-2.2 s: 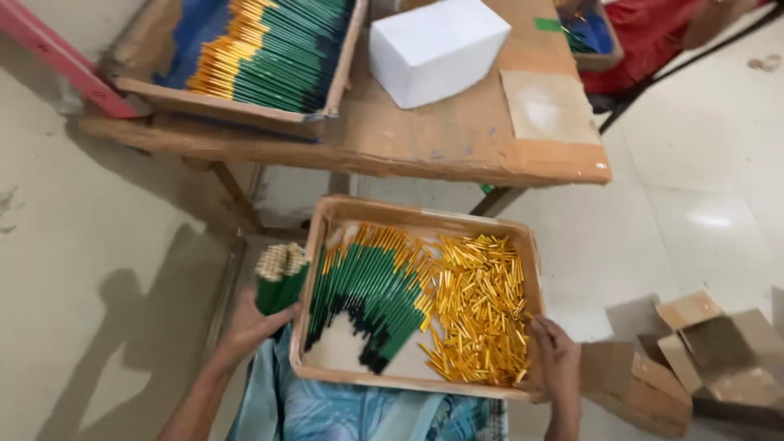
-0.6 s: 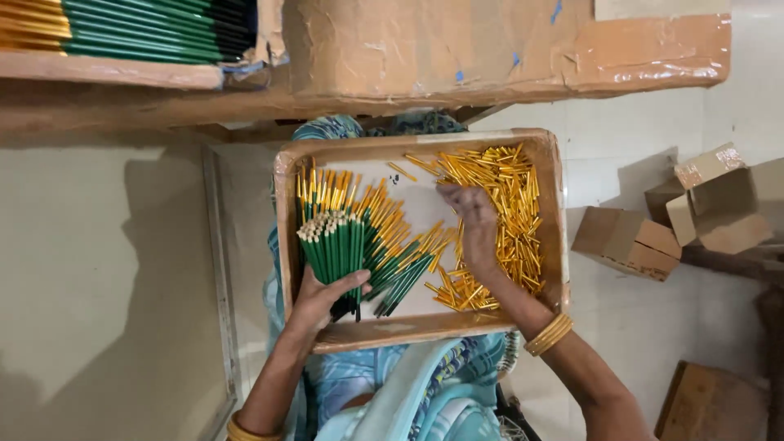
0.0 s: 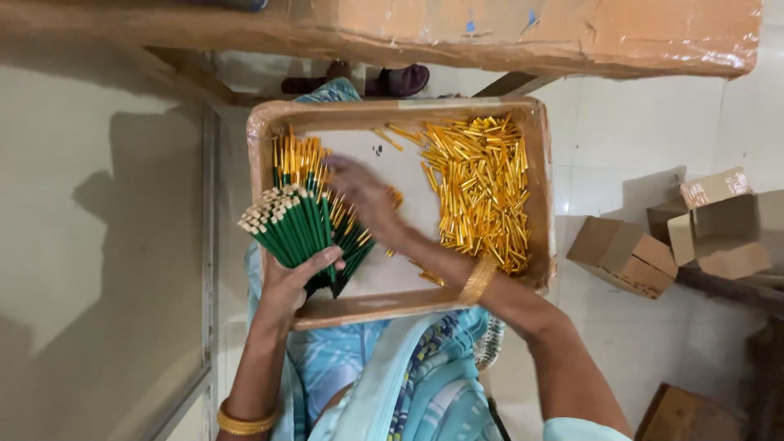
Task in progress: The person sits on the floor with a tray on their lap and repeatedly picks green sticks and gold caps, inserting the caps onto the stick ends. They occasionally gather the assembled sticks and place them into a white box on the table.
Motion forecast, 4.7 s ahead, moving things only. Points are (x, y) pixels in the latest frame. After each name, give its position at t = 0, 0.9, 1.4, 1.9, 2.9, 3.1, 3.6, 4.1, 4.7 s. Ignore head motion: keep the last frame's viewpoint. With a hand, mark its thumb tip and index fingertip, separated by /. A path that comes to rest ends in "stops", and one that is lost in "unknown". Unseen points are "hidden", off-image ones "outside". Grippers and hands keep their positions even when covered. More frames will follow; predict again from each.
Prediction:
bundle of uncapped green sticks: (296, 233) (336, 231) (326, 217) (339, 214) (313, 228) (316, 211) (344, 209) (359, 235) (343, 240)
pile of gold-capped green sticks: (331, 208) (311, 190) stops
gold cap: hidden hidden hidden hidden hidden (411, 146) (430, 171) hidden hidden
left hand: (333, 251)/(322, 224) (349, 261)/(346, 250) (350, 247)/(349, 231) (368, 242)/(369, 224) (339, 250)/(333, 239) (354, 240)/(347, 229) (374, 245)/(370, 224) (366, 257)/(356, 225) (359, 258)/(355, 246)
right hand: (348, 187)/(338, 181) (416, 228)/(407, 227) (452, 199)/(439, 196) (435, 183)/(430, 179) (385, 144)/(377, 128) (397, 151)/(398, 147) (434, 167)/(428, 171) (414, 196)/(419, 189) (433, 117)/(437, 110)

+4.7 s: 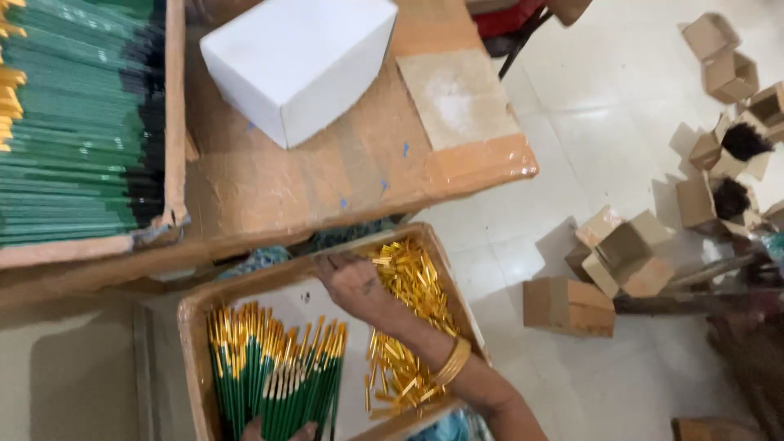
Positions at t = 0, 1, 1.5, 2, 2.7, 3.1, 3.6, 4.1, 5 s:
bundle of uncapped green sticks: (285, 402) (260, 380) (270, 374) (304, 395) (272, 384) (280, 387) (264, 411) (266, 389) (264, 416)
gold cap: hidden hidden hidden hidden (338, 310) (339, 328) hidden hidden hidden
left hand: (306, 415)/(300, 403) (294, 392)/(288, 375) (300, 390)/(304, 377) (307, 412)/(289, 382) (305, 401)/(297, 384) (312, 405)/(306, 393) (287, 416)/(277, 405) (300, 397)/(298, 386) (291, 435)/(282, 423)
right hand: (321, 275)/(323, 269) (347, 278)/(346, 271) (344, 309)/(342, 311) (338, 325)/(343, 318) (337, 320)/(335, 316) (339, 330)/(336, 332) (328, 309)/(325, 302) (337, 320)/(332, 323) (313, 314)/(317, 308)

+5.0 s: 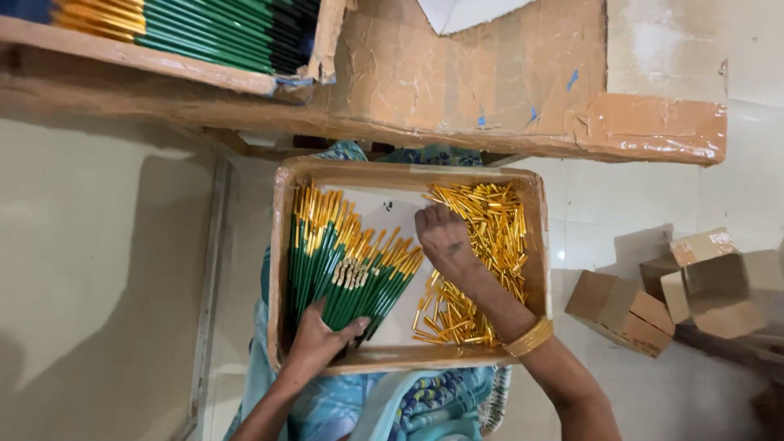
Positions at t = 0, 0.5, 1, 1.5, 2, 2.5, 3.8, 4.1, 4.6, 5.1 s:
bundle of uncapped green sticks: (345, 295) (359, 279) (374, 308) (344, 278) (367, 279) (345, 290) (381, 295) (349, 296) (354, 273) (378, 274)
left hand: (365, 322)/(358, 308) (393, 305)/(386, 293) (370, 323)/(371, 293) (374, 300)/(369, 282) (398, 301)/(393, 289) (367, 312)/(358, 304) (393, 305)/(388, 288) (370, 318)/(360, 306) (383, 298)/(379, 283) (408, 298)/(405, 290)
right hand: (420, 224)/(426, 219) (451, 241)/(442, 244) (422, 245)/(418, 254) (451, 212)/(452, 206) (442, 249)/(441, 249) (447, 214)/(445, 201) (434, 251)/(431, 257) (449, 207)/(450, 196) (470, 204)/(473, 198) (467, 241)/(459, 246)

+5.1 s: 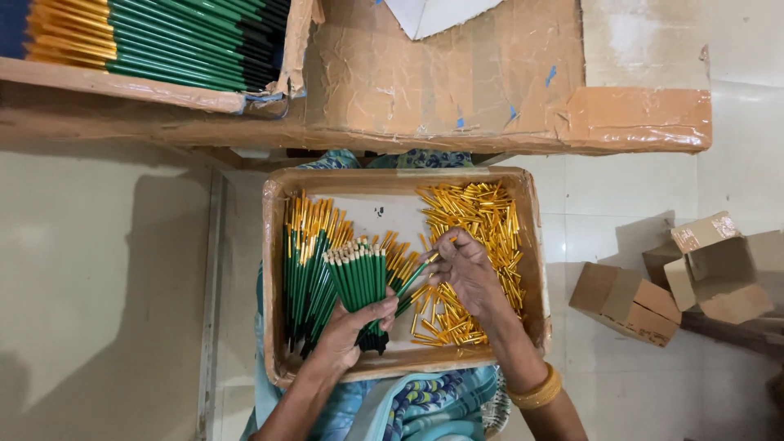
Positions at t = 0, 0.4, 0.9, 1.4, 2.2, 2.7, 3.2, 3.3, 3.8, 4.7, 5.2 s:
bundle of uncapped green sticks: (360, 283) (379, 304) (340, 296) (350, 277) (320, 299) (352, 285) (352, 300) (342, 297) (352, 278) (362, 299) (355, 274)
left hand: (392, 304)/(389, 296) (380, 315)/(371, 288) (365, 318)/(360, 305) (383, 298)/(379, 290) (348, 319)/(344, 310) (383, 305)/(381, 297) (373, 315)/(361, 303) (369, 312)/(361, 303) (384, 299)/(384, 288) (367, 320)/(354, 297) (381, 297)/(380, 283)
right hand: (447, 243)/(440, 248) (421, 250)/(418, 257) (426, 219)/(431, 213) (427, 241)/(422, 242) (428, 204)/(430, 198) (434, 244)/(430, 246) (429, 214)/(426, 199) (431, 206)/(427, 189) (436, 238)/(429, 240) (445, 205)/(443, 193) (453, 218)/(452, 219)

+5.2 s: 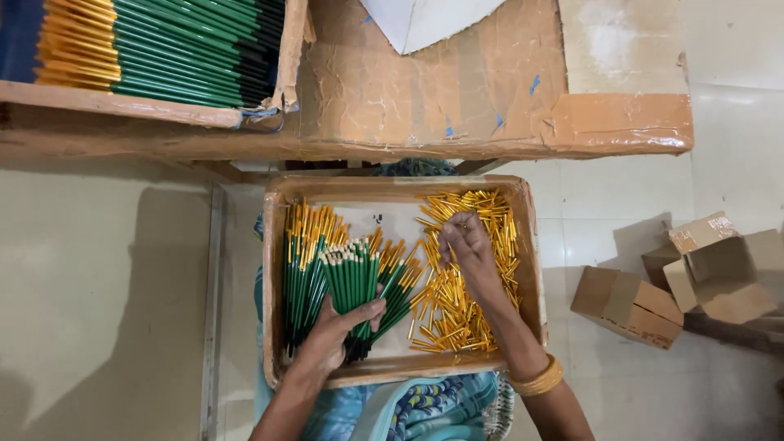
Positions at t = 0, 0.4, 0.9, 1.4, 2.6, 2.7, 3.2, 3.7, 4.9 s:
bundle of uncapped green sticks: (353, 284) (360, 286) (358, 304) (347, 288) (336, 295) (344, 291) (359, 295) (342, 307) (343, 320)
left hand: (379, 306)/(378, 292) (383, 303)/(386, 293) (373, 315)/(359, 300) (375, 309)/(375, 297) (361, 315)/(360, 303) (370, 311)/(371, 300) (384, 311)/(381, 303) (362, 324)/(355, 313) (354, 329)/(345, 309)
right hand: (448, 228)/(447, 229) (436, 249)/(429, 250) (410, 244)/(415, 241) (421, 242)/(417, 242) (445, 218)/(440, 207) (435, 227)/(432, 224) (419, 263)/(417, 268) (427, 210)/(426, 204) (427, 239)/(418, 235)

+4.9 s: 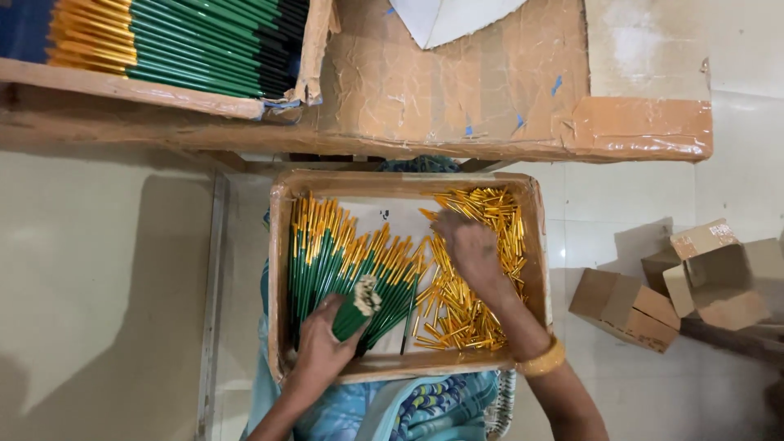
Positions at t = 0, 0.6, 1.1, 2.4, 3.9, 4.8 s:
bundle of uncapped green sticks: (354, 312) (351, 288) (365, 289) (340, 293) (352, 293) (353, 307)
left hand: (365, 322)/(357, 302) (383, 307)/(382, 301) (397, 313)/(390, 296) (362, 309)/(353, 300) (374, 317)/(368, 303) (374, 324)/(366, 312)
right hand: (440, 236)/(432, 231) (439, 244)/(436, 238) (444, 257)/(442, 259) (455, 248)/(453, 241) (439, 251)/(441, 245) (429, 250)/(433, 248)

